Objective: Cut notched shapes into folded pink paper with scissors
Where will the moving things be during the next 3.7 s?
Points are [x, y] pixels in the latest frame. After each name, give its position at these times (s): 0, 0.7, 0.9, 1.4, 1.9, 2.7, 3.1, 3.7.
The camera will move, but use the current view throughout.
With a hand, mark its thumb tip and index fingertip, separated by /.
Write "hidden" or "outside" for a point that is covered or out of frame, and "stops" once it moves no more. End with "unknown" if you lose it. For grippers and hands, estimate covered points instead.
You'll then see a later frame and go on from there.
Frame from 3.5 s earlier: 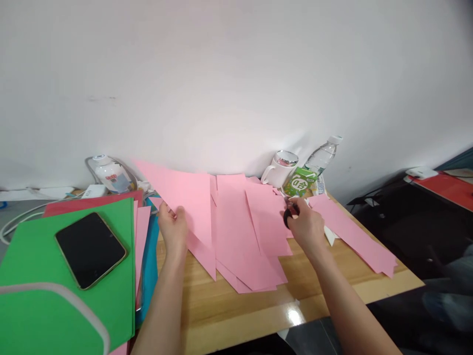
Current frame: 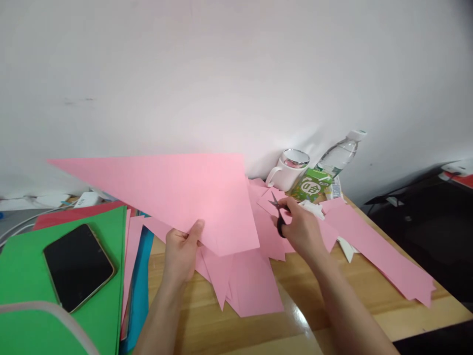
black-handled scissors: [280, 214] [286, 214] [301, 212] [298, 211] [297, 212] [384, 196] [388, 218] [266, 241]
tapered four-sided pink sheet: [194, 195] [191, 195] [170, 195] [185, 198] [186, 199] [189, 199] [183, 198] [178, 214]
pink paper offcut strip: [314, 225] [314, 225] [314, 225] [314, 225] [297, 227] [350, 227] [376, 248] [380, 259]
left hand: [206, 222]/[208, 226] [200, 218]/[201, 219] [191, 216]/[191, 215] [194, 217]/[196, 218] [195, 218]/[197, 217] [196, 219]/[199, 218] [193, 220]/[194, 217] [188, 226]/[183, 220]
right hand: [277, 217]/[278, 210] [294, 219]/[288, 211] [304, 213]/[297, 202] [300, 213]/[293, 203] [295, 214]/[291, 203] [350, 202]/[364, 194] [371, 215]/[385, 216] [265, 251]/[267, 241]

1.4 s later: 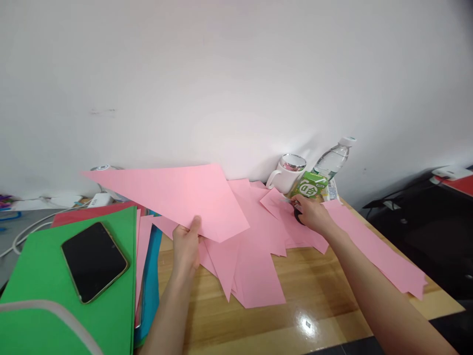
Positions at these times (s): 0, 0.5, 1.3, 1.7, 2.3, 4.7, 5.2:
black-handled scissors: [297, 211] [296, 212] [371, 194] [379, 216] [267, 238] [378, 220] [261, 215]
tapered four-sided pink sheet: [192, 197] [193, 199] [195, 199] [190, 198] [184, 213] [190, 195] [185, 190]
pink paper offcut strip: [294, 221] [296, 222] [343, 221] [370, 244] [370, 250] [366, 248] [366, 247]
left hand: [202, 214]/[203, 215] [202, 216]/[204, 215] [203, 216]/[205, 216] [199, 217]/[200, 215] [194, 223]/[190, 218] [211, 213]/[213, 217] [216, 215]/[220, 225]
right hand: [299, 213]/[292, 203] [294, 214]/[290, 204] [343, 200]/[355, 193] [364, 213]/[377, 214] [267, 247]/[268, 238] [365, 213]/[383, 217] [240, 221]/[257, 218]

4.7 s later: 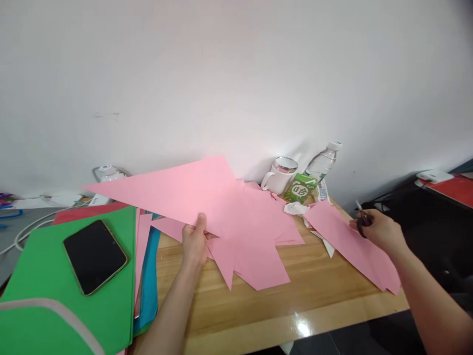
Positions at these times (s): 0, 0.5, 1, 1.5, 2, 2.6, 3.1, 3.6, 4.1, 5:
black-handled scissors: [362, 219] [254, 213] [245, 227] [234, 245] [248, 227] [254, 224] [237, 242] [235, 246] stops
tapered four-sided pink sheet: [188, 194] [184, 189] [166, 188] [163, 175] [181, 184] [179, 198] [160, 182] [173, 185] [179, 186] [182, 183]
left hand: [207, 211]/[210, 215] [212, 213]/[216, 222] [203, 210]/[204, 227] [201, 203]/[205, 224] [214, 210]/[220, 222] [226, 217]/[231, 230] [203, 202]/[203, 207] [209, 211]/[208, 219] [211, 211]/[211, 219] [212, 212]/[213, 224]
right hand: [350, 212]/[366, 216] [235, 218]/[251, 216] [233, 232]/[236, 225] [226, 262]/[223, 244] [232, 230]/[239, 225] [238, 223]/[246, 218] [229, 261]/[229, 242] [227, 263]/[222, 246] [227, 263]/[220, 247] [229, 260]/[223, 246]

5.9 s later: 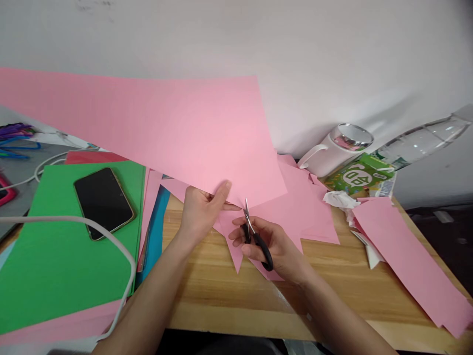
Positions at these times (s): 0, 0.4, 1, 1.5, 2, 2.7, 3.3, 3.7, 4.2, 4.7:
tapered four-sided pink sheet: [188, 131] [189, 131] [189, 135] [187, 136] [189, 137] [193, 137] [193, 137] [202, 141] stops
left hand: [233, 185]/[232, 208] [233, 185]/[232, 208] [231, 184]/[228, 209] [231, 184]/[221, 210] [234, 187]/[228, 213] [236, 189]/[231, 209] [236, 189]/[231, 213] [242, 194]/[229, 214] [245, 192]/[233, 214] [242, 193]/[239, 212]
right hand: [240, 250]/[236, 226] [240, 248]/[235, 226] [238, 245]/[235, 228] [237, 242]/[235, 230] [236, 248]/[240, 223] [237, 247]/[244, 228] [236, 244]/[244, 228] [238, 245]/[250, 233] [236, 244]/[249, 232] [237, 243]/[249, 230]

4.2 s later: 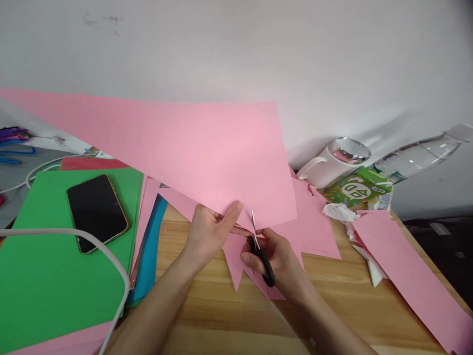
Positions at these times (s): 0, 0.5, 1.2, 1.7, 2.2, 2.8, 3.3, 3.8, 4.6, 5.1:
black-handled scissors: [258, 248] [257, 247] [253, 241] stops
tapered four-sided pink sheet: [203, 153] [202, 155] [199, 150] [201, 154] [202, 157] [205, 158] [206, 160] [206, 160] [211, 164] [214, 167]
left hand: [246, 206]/[234, 228] [244, 207]/[240, 226] [237, 199]/[234, 209] [237, 201]/[234, 212] [238, 201]/[235, 213] [240, 205]/[238, 214] [240, 205]/[239, 225] [239, 205]/[239, 221] [243, 210]/[243, 224] [242, 209]/[241, 222]
right hand: [237, 261]/[250, 247] [237, 260]/[250, 244] [247, 251]/[248, 238] [248, 252]/[249, 239] [245, 254]/[248, 241] [244, 253]/[249, 241] [244, 251]/[248, 242] [244, 249]/[248, 243] stops

